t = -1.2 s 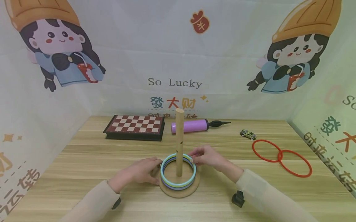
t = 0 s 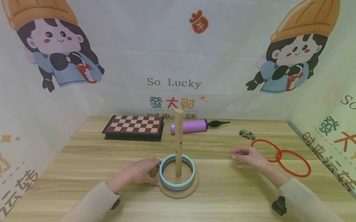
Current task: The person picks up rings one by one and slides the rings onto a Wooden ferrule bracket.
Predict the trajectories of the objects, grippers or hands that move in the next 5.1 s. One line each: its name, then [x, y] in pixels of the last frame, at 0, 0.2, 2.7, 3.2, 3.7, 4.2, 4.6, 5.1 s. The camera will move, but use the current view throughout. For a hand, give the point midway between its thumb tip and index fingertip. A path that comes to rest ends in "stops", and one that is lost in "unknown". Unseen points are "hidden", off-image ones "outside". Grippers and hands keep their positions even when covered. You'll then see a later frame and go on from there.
red plastic ring: [294, 163] [294, 163] hidden hidden [289, 167] [278, 174] [270, 170] [249, 163]
right hand: [225, 151] [232, 150] unknown

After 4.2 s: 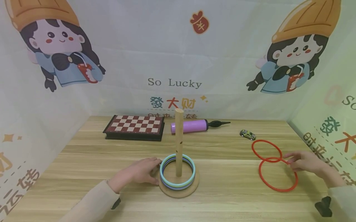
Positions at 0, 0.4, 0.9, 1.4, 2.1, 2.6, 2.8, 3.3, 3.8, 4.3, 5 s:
red plastic ring: [278, 175] [270, 170] [249, 164] [232, 157] [219, 131] [213, 109] [205, 106] [180, 113] [178, 134] [179, 156] [178, 167]
right hand: [274, 159] [267, 155] [249, 149] [233, 143] [222, 121] [218, 104] [211, 100] [191, 104] [187, 123] [186, 141] [185, 151]

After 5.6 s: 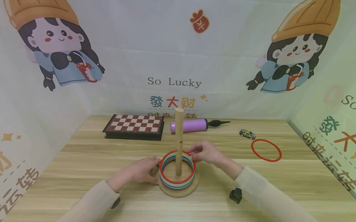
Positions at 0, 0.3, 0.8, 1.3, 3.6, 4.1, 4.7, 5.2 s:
red plastic ring: [266, 150] [266, 150] [266, 150] [266, 150] [267, 151] [267, 155] [262, 159] [244, 158]
right hand: [185, 152] [185, 153] [185, 153] [196, 150] [268, 148] [268, 152] [263, 151] [244, 148]

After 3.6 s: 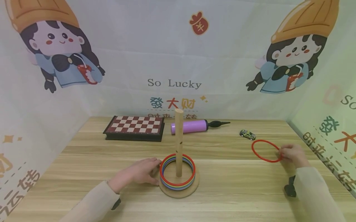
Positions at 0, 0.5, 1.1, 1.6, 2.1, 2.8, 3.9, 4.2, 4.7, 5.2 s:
red plastic ring: [267, 151] [267, 156] [262, 160] [244, 159] [229, 149] [218, 120] [180, 116] [179, 130] [180, 155] [179, 165]
right hand: [268, 148] [268, 152] [263, 152] [245, 148] [230, 139] [221, 113] [188, 107] [187, 119] [185, 139] [183, 149]

